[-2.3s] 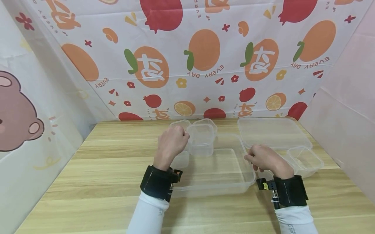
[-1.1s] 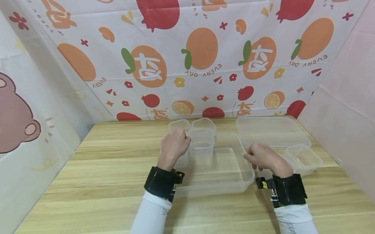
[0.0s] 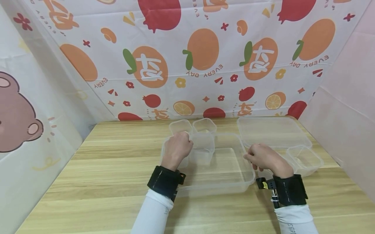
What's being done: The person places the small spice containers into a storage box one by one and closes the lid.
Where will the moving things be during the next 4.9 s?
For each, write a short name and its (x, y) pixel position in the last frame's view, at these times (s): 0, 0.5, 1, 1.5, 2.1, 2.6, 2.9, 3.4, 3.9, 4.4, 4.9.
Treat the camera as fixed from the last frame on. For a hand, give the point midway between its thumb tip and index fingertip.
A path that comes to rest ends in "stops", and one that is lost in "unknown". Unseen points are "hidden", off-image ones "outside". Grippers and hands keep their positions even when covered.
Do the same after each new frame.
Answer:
left hand: (177, 145) (177, 145) (177, 149) (178, 150) (178, 144) (175, 138) (175, 137) (170, 135) (163, 132) (160, 132) (155, 131)

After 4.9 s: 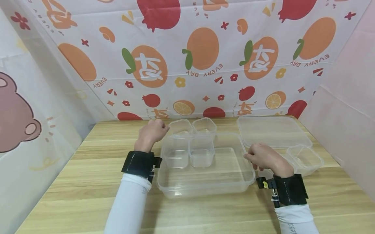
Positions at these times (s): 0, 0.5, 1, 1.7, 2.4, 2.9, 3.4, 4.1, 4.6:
small clear square spice container: (181, 129) (181, 129) (181, 129) (181, 129) (181, 129) (177, 131) (176, 132) (171, 123) (174, 120)
left hand: (155, 131) (153, 132) (155, 134) (157, 135) (159, 136) (154, 138) (153, 136) (148, 126) (151, 122)

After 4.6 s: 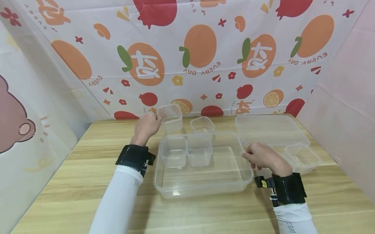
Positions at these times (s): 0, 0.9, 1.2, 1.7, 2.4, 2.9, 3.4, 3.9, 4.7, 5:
small clear square spice container: (171, 118) (180, 115) (184, 116) (191, 118) (198, 122) (204, 123) (209, 126) (213, 128) (220, 131) (222, 133)
left hand: (147, 121) (155, 119) (158, 120) (164, 121) (171, 124) (178, 126) (183, 128) (187, 130) (193, 132) (194, 134)

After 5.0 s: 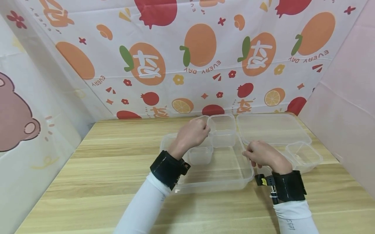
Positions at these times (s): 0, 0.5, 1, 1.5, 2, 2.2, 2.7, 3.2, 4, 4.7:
small clear square spice container: (222, 131) (224, 134) (225, 139) (226, 144) (226, 147) stops
left hand: (194, 132) (198, 135) (202, 140) (203, 142) (205, 145) (204, 146) (211, 155) (211, 156) (211, 149) (199, 143)

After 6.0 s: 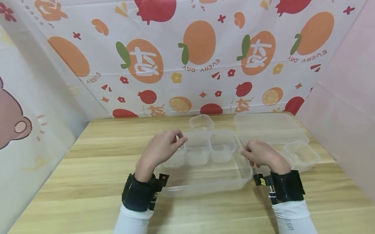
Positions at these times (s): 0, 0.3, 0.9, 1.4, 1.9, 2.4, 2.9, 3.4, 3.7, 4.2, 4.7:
left hand: (175, 143) (168, 140) (148, 151) (147, 159) (147, 157) stops
right hand: (236, 158) (236, 159) (236, 159) (236, 159) (236, 159) (236, 159) (236, 159) (250, 150) (257, 152) (267, 149) (274, 154)

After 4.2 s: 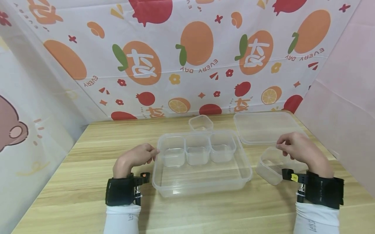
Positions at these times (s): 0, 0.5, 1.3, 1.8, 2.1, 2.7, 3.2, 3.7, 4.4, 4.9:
small clear square spice container: (272, 165) (272, 165) (272, 165) (273, 165) (274, 166) (269, 157) (269, 149) (269, 143) (263, 135) (256, 133)
right hand: (267, 148) (274, 153) (278, 158) (280, 160) (280, 160) (276, 153) (277, 146) (276, 143) (271, 136) (265, 134)

